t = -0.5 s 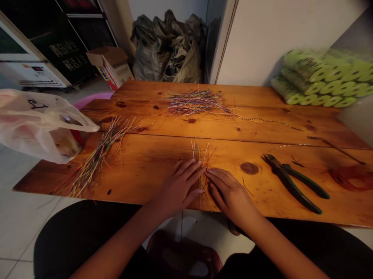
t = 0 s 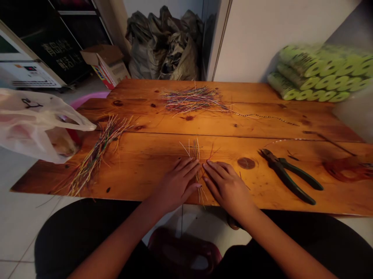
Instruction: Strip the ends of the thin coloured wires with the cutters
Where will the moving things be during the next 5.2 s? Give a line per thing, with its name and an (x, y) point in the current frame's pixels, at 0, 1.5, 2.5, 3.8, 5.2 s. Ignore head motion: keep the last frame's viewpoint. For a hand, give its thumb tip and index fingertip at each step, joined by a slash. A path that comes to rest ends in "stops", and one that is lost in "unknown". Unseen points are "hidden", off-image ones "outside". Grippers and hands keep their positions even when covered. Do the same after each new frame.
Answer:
left hand: (200, 184)/(203, 165) (195, 182)/(196, 163) (196, 185)/(197, 164) (197, 187)/(199, 168) (194, 182)/(193, 174)
right hand: (207, 178)/(204, 164) (205, 180)/(206, 168) (202, 183)/(197, 167) (200, 180)/(197, 162) (199, 183)/(191, 167)

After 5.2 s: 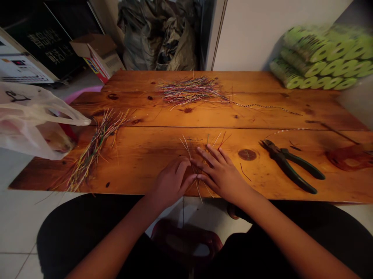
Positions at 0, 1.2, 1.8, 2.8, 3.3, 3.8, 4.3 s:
small bunch of thin coloured wires: (197, 161) (206, 157) (206, 154) (208, 154) (192, 149) (185, 142) (188, 131)
left hand: (194, 175)/(193, 166) (194, 122)/(191, 112) (191, 136)/(178, 132) (216, 191)/(219, 170) (183, 167)/(181, 163) (179, 145)/(178, 147) (192, 141)/(191, 140)
right hand: (199, 175)/(191, 160) (198, 175)/(196, 154) (197, 173)/(195, 154) (255, 146)/(240, 128) (318, 131)/(305, 118) (285, 157)/(294, 145) (276, 161)/(290, 149)

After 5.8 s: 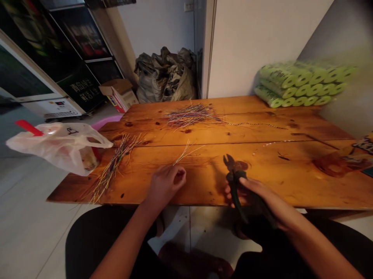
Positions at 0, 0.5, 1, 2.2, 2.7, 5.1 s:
dark green-handled wire cutters: (237, 178) (219, 183) (217, 184) (217, 181) (217, 182) (210, 174)
left hand: (182, 174)/(183, 174) (175, 176)/(178, 177) (176, 178)/(179, 180) (176, 179)/(179, 179) (176, 179)/(180, 179) (236, 200)/(257, 204)
right hand: (238, 177)/(228, 184) (215, 184)/(218, 195) (213, 185)/(218, 197) (215, 184)/(217, 194) (214, 184)/(217, 196) (218, 185)/(212, 176)

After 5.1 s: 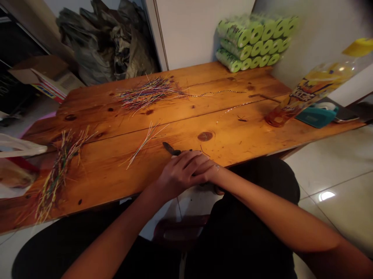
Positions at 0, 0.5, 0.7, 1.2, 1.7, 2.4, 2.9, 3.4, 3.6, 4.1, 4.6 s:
dark green-handled wire cutters: (174, 152) (178, 155) (178, 155) (178, 155) (179, 155) (179, 155) (177, 155) (174, 157) (174, 160) (177, 161) (174, 146)
left hand: (200, 169)/(216, 167) (266, 223)/(257, 181) (299, 228)/(288, 206) (303, 232)/(307, 228) (305, 230)/(303, 229) (234, 219)/(247, 210) (211, 193)/(190, 165) (199, 171)/(186, 159) (198, 177)/(189, 161) (199, 177)/(190, 162) (196, 176)/(185, 153)
right hand: (184, 161)/(179, 153) (173, 157)/(180, 165) (174, 155)/(181, 168) (174, 156)/(181, 169) (174, 156)/(178, 168) (175, 157)/(181, 169) (173, 158)/(179, 170) (170, 161)/(176, 167) (162, 172)/(172, 178) (164, 169)/(173, 178) (162, 146)/(167, 158)

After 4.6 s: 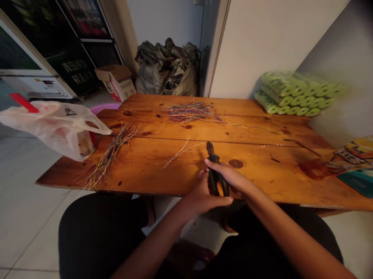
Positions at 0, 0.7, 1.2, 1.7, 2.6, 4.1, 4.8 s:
dark green-handled wire cutters: (214, 164) (252, 154) (250, 155) (233, 163) (212, 178) (212, 175) (212, 171)
single thin reddish wire: hidden (197, 170) (208, 186) (185, 165) (195, 162) (198, 161) hidden
left hand: (230, 197)/(221, 172) (189, 172)/(192, 170) (198, 198)/(204, 189) (178, 168)/(180, 166) (190, 165)/(192, 168) (194, 170)/(195, 166) (232, 209)/(218, 186)
right hand: (204, 159)/(203, 171) (244, 148)/(242, 153) (258, 144)/(238, 146) (235, 152)/(221, 169) (212, 174)/(208, 187) (212, 168)/(209, 184) (214, 166)/(207, 180)

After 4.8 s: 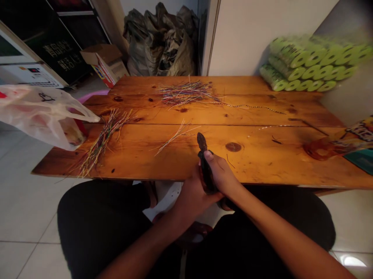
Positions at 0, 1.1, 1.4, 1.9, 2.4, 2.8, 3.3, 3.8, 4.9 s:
dark green-handled wire cutters: (205, 157) (199, 159) (201, 158) (201, 156) (216, 151) (221, 151) (214, 151) (199, 164) (200, 162)
left hand: (224, 193)/(212, 171) (185, 143)/(185, 141) (184, 142)/(183, 141) (178, 144)/(178, 144) (186, 145)/(186, 145) (184, 145)/(184, 145) (182, 144)/(187, 144) (184, 144)/(188, 135) (186, 146)/(188, 138)
right hand: (206, 150)/(200, 166) (197, 153)/(195, 169) (202, 148)/(197, 166) (205, 144)/(201, 163) (220, 139)/(204, 155) (226, 137)/(208, 153) (213, 147)/(207, 159) (200, 159)/(195, 178) (201, 158)/(199, 177)

